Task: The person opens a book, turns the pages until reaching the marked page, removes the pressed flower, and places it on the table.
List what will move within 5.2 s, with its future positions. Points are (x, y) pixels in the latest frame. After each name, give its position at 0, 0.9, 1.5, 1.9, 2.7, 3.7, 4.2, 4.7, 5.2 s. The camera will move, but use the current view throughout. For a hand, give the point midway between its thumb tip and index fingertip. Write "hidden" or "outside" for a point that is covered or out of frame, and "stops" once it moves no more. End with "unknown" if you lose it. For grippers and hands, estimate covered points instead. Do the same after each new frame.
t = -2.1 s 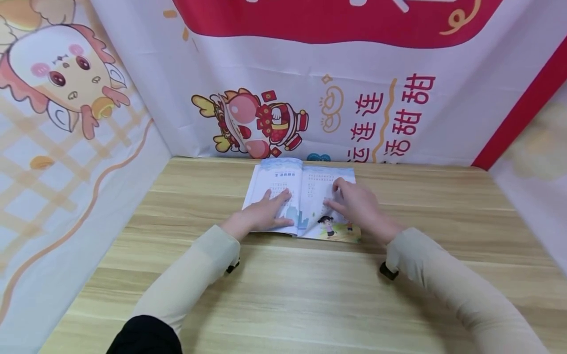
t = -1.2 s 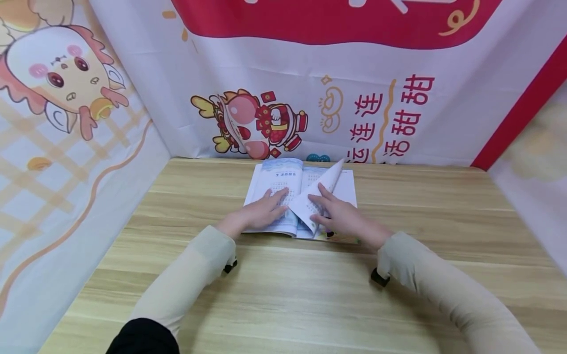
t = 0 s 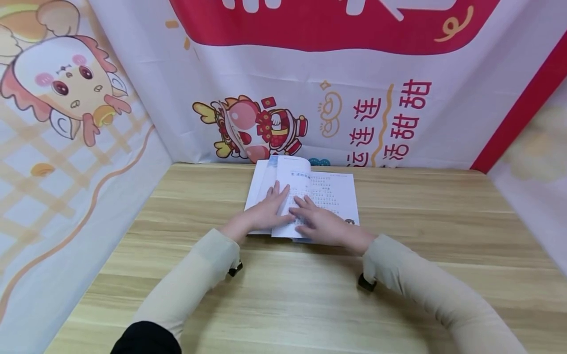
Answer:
right hand: (287, 218) (291, 217) (311, 216) (329, 230) (339, 234) (344, 232) (343, 225) (346, 229) (345, 230)

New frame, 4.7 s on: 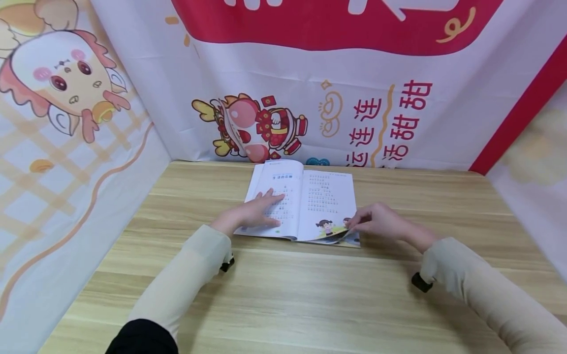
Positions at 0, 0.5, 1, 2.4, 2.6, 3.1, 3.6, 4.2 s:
right hand: (345, 229) (344, 230) (342, 226) (351, 191) (338, 190) (306, 199) (296, 206) (289, 219)

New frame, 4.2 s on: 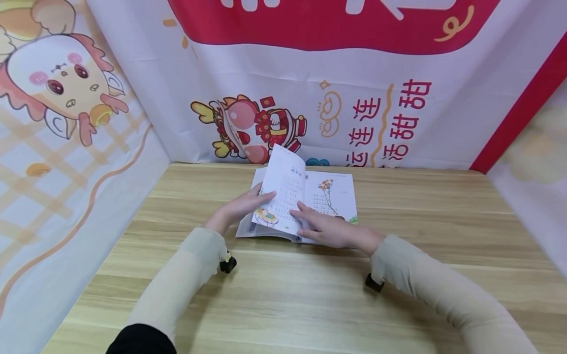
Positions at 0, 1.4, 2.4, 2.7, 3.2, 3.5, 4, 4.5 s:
left hand: (269, 185) (273, 194) (287, 204) (289, 207) unknown
right hand: (289, 221) (311, 231) (325, 215) (326, 210) (334, 209) stops

